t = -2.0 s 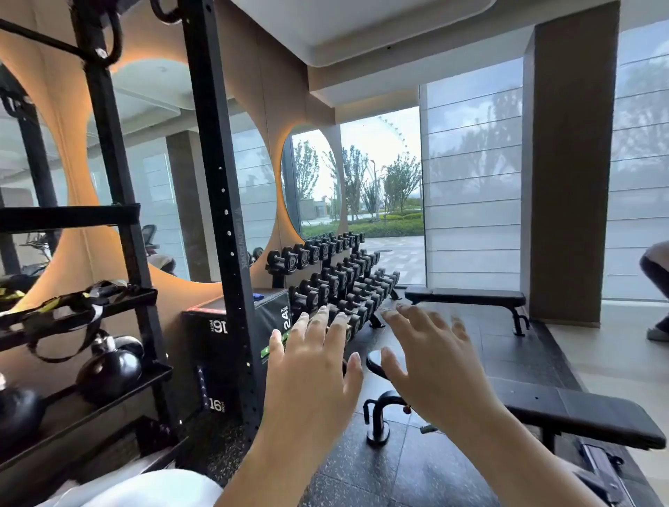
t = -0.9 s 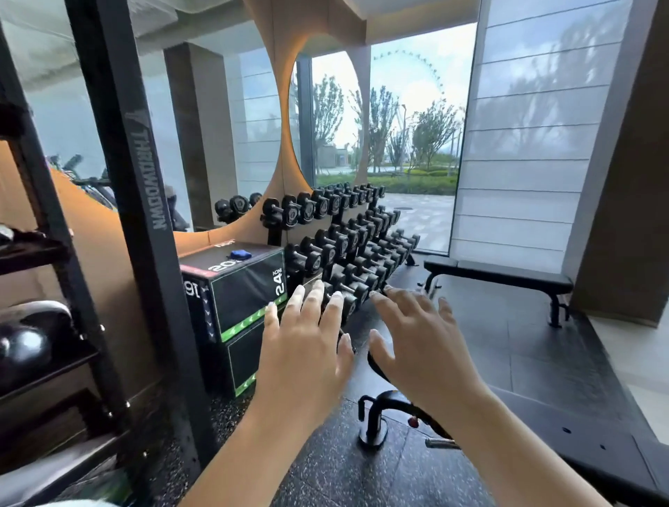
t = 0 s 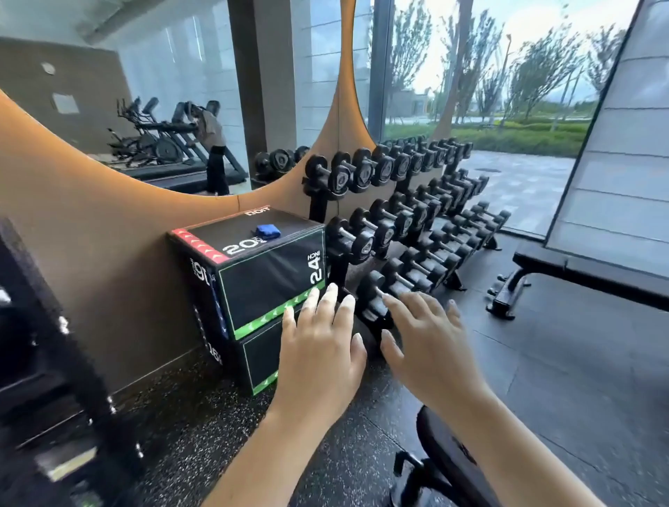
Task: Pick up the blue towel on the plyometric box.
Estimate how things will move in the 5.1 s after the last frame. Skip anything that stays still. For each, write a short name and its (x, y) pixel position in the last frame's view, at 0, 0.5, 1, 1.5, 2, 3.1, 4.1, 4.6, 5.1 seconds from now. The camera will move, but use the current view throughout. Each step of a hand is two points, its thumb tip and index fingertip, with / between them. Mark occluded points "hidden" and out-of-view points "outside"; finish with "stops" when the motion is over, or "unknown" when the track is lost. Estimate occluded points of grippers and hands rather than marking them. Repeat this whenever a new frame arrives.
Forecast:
blue towel: (268, 231) (268, 231) (268, 231) (268, 231) (268, 231) (268, 231) (263, 224) (259, 222) (262, 218)
left hand: (354, 336)/(346, 312) (324, 269)/(317, 260) (295, 249)/(290, 236) (297, 234)/(292, 224) (276, 236)/(273, 227) (270, 235)/(266, 229) (268, 228)/(263, 225) (258, 221)/(257, 218) (254, 220)/(255, 210)
right hand: (385, 339)/(390, 301) (343, 271)/(346, 250) (312, 243)/(312, 228) (309, 225)/(308, 214) (291, 224)/(288, 217) (282, 242)/(271, 229) (267, 222)/(266, 224) (260, 223)/(257, 219) (259, 216)/(257, 212)

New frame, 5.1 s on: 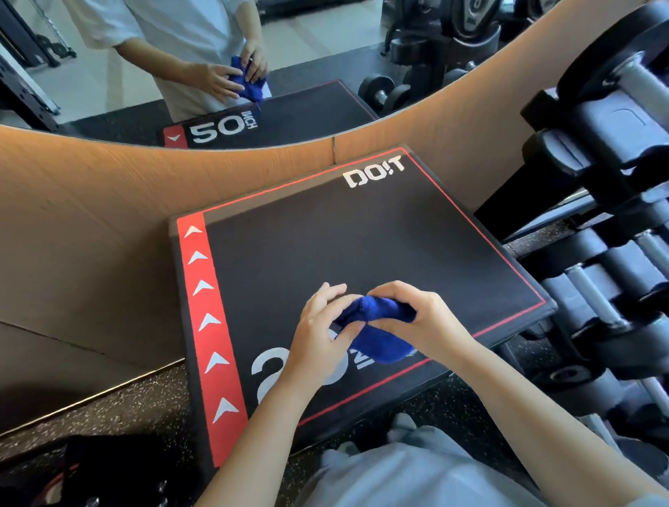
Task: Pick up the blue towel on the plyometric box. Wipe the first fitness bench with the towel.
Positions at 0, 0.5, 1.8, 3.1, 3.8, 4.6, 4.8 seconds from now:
blue towel: (379, 326) (461, 371) hidden hidden hidden hidden hidden
left hand: (354, 319)/(362, 292) (432, 351)/(438, 311) unknown
right hand: (371, 321)/(367, 301) (453, 365)/(455, 341) unknown

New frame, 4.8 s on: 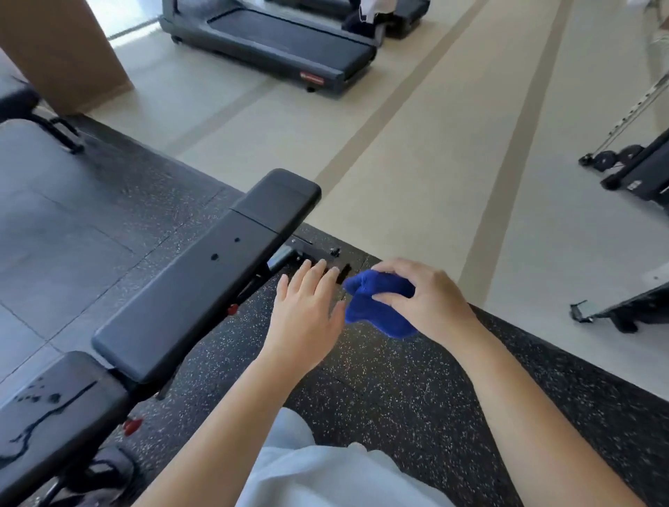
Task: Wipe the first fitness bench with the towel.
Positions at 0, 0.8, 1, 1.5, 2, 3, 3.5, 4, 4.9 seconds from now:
blue towel: (380, 302) (309, 176) (302, 171) (294, 138) (296, 172) (289, 195) (276, 177) (286, 182) (277, 173)
left hand: (336, 303)/(328, 274) (280, 196)/(268, 185) (275, 186)/(265, 185) (277, 165)/(265, 169) (283, 204)/(273, 197) (275, 205)/(264, 198) (276, 200)/(264, 192) stops
right hand: (377, 295)/(369, 271) (308, 171)/(299, 159) (302, 166)/(293, 155) (292, 137)/(283, 126) (292, 171)/(288, 162) (286, 204)/(275, 195) (274, 185)/(262, 175) (284, 191)/(273, 182) (274, 181)/(266, 169)

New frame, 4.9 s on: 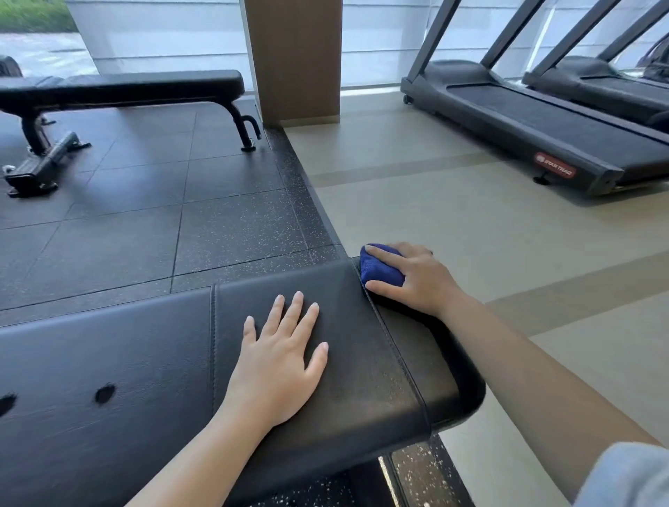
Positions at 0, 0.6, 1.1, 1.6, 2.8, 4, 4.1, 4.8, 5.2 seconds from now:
blue towel: (386, 267) (412, 270) (429, 283) (466, 328) (438, 358) (372, 327) (371, 351) (369, 366) (339, 280)
left hand: (321, 344)/(315, 291) (322, 345)/(315, 293) (327, 345)/(317, 292) (330, 342)/(319, 289) (330, 334)/(319, 293) (300, 340)/(292, 297) (295, 337)/(287, 297) (289, 334)/(281, 296) (290, 332)/(279, 292)
right hand: (364, 284)/(366, 245) (404, 279)/(400, 249) (423, 291)/(415, 263) (465, 332)/(445, 299) (398, 362)/(420, 324) (336, 361)/(338, 312) (342, 392)/(332, 332) (345, 400)/(330, 341) (311, 303)/(310, 254)

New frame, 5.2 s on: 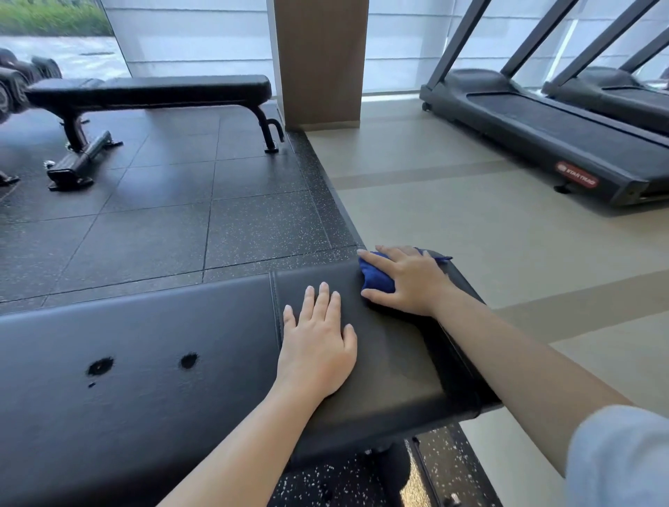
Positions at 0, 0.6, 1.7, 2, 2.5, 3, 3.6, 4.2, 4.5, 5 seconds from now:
blue towel: (389, 272) (401, 338) (342, 267) (364, 346) (308, 273) (348, 377) (307, 327) (293, 276) (312, 385) (293, 284)
left hand: (346, 317)/(333, 281) (324, 361)/(313, 315) (310, 349)/(292, 305) (301, 348)/(287, 306) (280, 377)/(278, 346) (277, 380)/(273, 347) (268, 391)/(269, 357) (234, 407)/(231, 369) stops
right hand: (366, 291)/(359, 248) (374, 374)/(363, 319) (314, 288)/(315, 251) (335, 388)/(327, 329) (277, 296)/(284, 257) (313, 419)/(310, 355) (271, 363)/(278, 312) (256, 289)/(267, 255) (268, 426)/(276, 364) (254, 301)/(267, 263)

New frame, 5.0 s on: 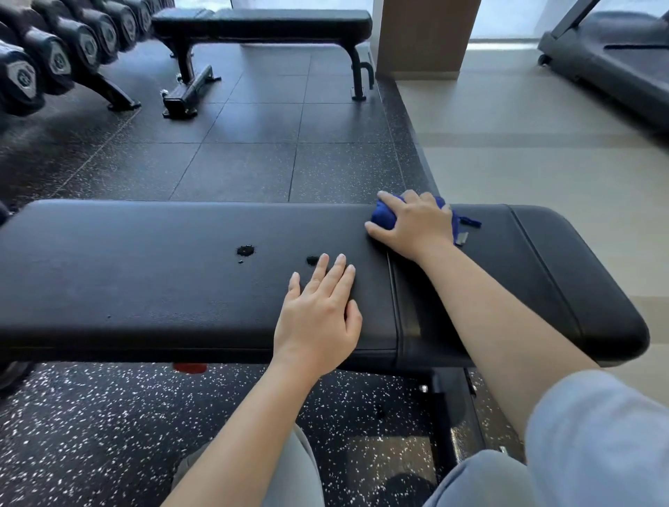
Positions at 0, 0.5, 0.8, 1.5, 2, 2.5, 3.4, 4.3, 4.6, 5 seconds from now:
blue towel: (403, 215) (404, 306) (367, 228) (368, 232) (376, 300) (379, 211) (381, 241) (334, 262) (329, 277) (309, 218)
left hand: (351, 302)/(347, 277) (344, 304)/(335, 262) (321, 283)/(306, 237) (317, 279)/(304, 236) (313, 283)/(300, 243) (311, 283)/(296, 236) (312, 281)/(298, 240) (266, 278)/(255, 231) (244, 280)/(226, 235) (230, 273)/(207, 231)
right hand: (367, 223)/(380, 192) (357, 331)/(367, 283) (330, 247)/(338, 207) (331, 251)/(340, 213) (332, 323)/(343, 277) (345, 222)/(357, 192) (342, 255)/(357, 221) (295, 286)/(303, 248) (286, 302)/(296, 263) (273, 232)/(283, 202)

